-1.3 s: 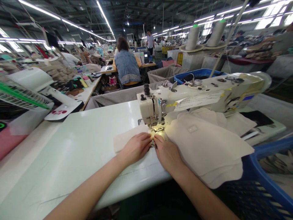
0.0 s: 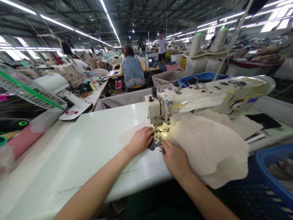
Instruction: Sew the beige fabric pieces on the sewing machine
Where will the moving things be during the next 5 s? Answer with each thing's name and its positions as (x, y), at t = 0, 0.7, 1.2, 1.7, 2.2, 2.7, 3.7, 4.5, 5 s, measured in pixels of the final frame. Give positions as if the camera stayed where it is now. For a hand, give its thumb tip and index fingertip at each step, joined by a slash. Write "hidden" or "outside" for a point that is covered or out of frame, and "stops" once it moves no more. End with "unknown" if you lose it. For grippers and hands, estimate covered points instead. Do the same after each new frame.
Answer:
beige fabric piece: (135, 133) (144, 146) (143, 148) (139, 145) (139, 142) (139, 142) (140, 131) (137, 135) (157, 157)
small metal thread snips: (162, 150) (174, 143) (164, 153) (163, 150) (161, 149) (161, 150) hidden (160, 147) (161, 151)
left hand: (153, 136)/(156, 132) (134, 141)/(130, 142) (135, 143)/(133, 144) (159, 144)/(159, 138) (159, 141)/(160, 135) (158, 141)/(160, 135) (156, 137)/(158, 138) (155, 137)/(156, 135) (158, 148)/(161, 147)
right hand: (164, 148)/(160, 143) (172, 144)/(166, 138) (164, 152)/(161, 154) (166, 149)/(161, 149) (165, 149)/(160, 147) (165, 148)/(159, 145) (163, 141)/(157, 138) (164, 145)/(158, 141) (164, 151)/(160, 148)

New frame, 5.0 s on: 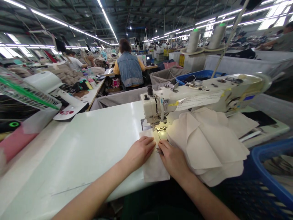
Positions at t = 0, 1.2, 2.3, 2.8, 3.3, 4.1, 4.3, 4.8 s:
beige fabric piece: (154, 156) (152, 143) (151, 141) (151, 141) (144, 139) hidden hidden hidden
beige fabric piece: (198, 141) (198, 141) (198, 141) (198, 141) (198, 141) (190, 138) (186, 139) (164, 174)
small metal thread snips: (158, 150) (163, 160) (161, 157) (161, 157) (163, 158) (189, 134) (195, 144) (189, 148)
left hand: (155, 148)/(158, 146) (153, 141)/(156, 139) (153, 141)/(156, 137) (155, 142)/(157, 137) (150, 157)/(152, 146) (169, 149)/(168, 152) (169, 147)/(174, 140) (150, 163)/(148, 137)
right hand: (161, 150)/(157, 147) (166, 157)/(160, 152) (165, 155)/(159, 154) (165, 154)/(159, 154) (163, 155)/(159, 156) (187, 134)/(191, 134) (187, 139)/(188, 143) (172, 148)/(174, 150)

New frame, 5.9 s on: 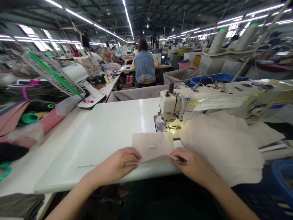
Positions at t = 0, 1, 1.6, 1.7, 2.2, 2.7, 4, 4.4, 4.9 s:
beige fabric piece: (152, 147) (147, 145) (147, 147) (147, 147) (146, 148) (147, 148) (148, 149) (149, 149) (152, 151)
small metal thread snips: (180, 160) (171, 142) stops
left hand: (135, 165)/(142, 167) (136, 143)/(131, 149) (136, 145)/(131, 150) (137, 145)/(131, 151) (136, 145)/(129, 152) (136, 146)/(130, 152) (137, 146)/(131, 153) (138, 145)/(131, 152) (133, 146)/(130, 152)
right hand: (174, 159)/(170, 161) (167, 141)/(163, 139) (166, 141)/(162, 141) (166, 140)/(162, 141) (166, 139)/(162, 142) (166, 140)/(162, 142) (167, 140)/(163, 139) (167, 140)/(163, 140) (167, 139)/(165, 141)

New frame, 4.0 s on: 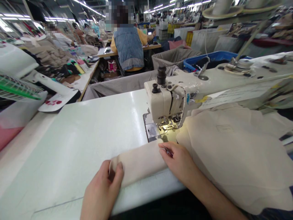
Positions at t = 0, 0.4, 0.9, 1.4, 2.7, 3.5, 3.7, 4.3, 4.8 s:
beige fabric piece: (139, 163) (139, 163) (141, 166) (142, 166) (151, 130) (150, 132) (151, 132) (147, 126) (145, 123)
small metal thread snips: (168, 151) (168, 151) (167, 154) (168, 155) (163, 153) (163, 150) (162, 147) (161, 145) (162, 149)
left hand: (121, 165)/(115, 175) (122, 164)/(115, 175) (117, 165)/(113, 176) (117, 164)/(114, 174) (155, 123)/(158, 120) (154, 123)/(157, 120) (155, 122)/(155, 121) (159, 141)/(162, 140) (157, 137)/(162, 133)
right hand: (162, 149)/(157, 148) (162, 148)/(157, 147) (161, 150)/(159, 150) (161, 151)/(160, 150) (166, 150)/(161, 148) (165, 148)/(162, 147) (165, 148)/(163, 148) (166, 143)/(160, 137) (165, 148)/(160, 142)

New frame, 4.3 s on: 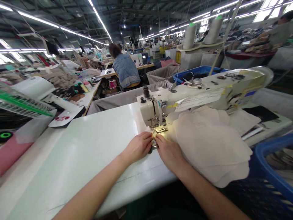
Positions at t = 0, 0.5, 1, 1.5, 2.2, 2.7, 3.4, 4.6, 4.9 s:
beige fabric piece: (143, 130) (141, 128) (141, 127) (134, 143) (136, 148) (134, 133) (132, 134) (141, 151) (140, 151)
small metal thread snips: (156, 146) (156, 149) (156, 149) (158, 150) (160, 153) (158, 151) (157, 148) (164, 144) (160, 142)
left hand: (152, 142)/(156, 141) (151, 138)/(155, 135) (150, 138)/(154, 132) (155, 152)/(154, 147) (156, 156)/(161, 148) (152, 138)/(155, 135) (151, 138)/(155, 134) (129, 146)/(126, 147) (130, 147)/(126, 147)
right hand: (159, 144)/(154, 139) (159, 148)/(155, 144) (159, 148)/(155, 143) (162, 150)/(156, 143) (165, 151)/(158, 147) (160, 140)/(156, 138) (160, 148)/(156, 144) (159, 146)/(157, 139) (157, 151)/(155, 137)

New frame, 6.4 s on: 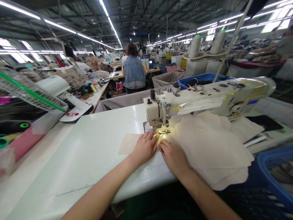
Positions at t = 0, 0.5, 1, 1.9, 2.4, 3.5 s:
beige fabric piece: (138, 143) (137, 143) (138, 141) (137, 130) (138, 130) (159, 165)
left hand: (158, 144)/(159, 137) (157, 144)/(159, 136) (157, 152)/(160, 149) (153, 136)/(156, 132) (153, 136)/(156, 133) (154, 145)/(158, 141)
right hand: (162, 148)/(159, 150) (162, 149)/(159, 150) (164, 152)/(158, 147) (163, 147)/(157, 143) (162, 147)/(157, 144) (162, 151)/(158, 148)

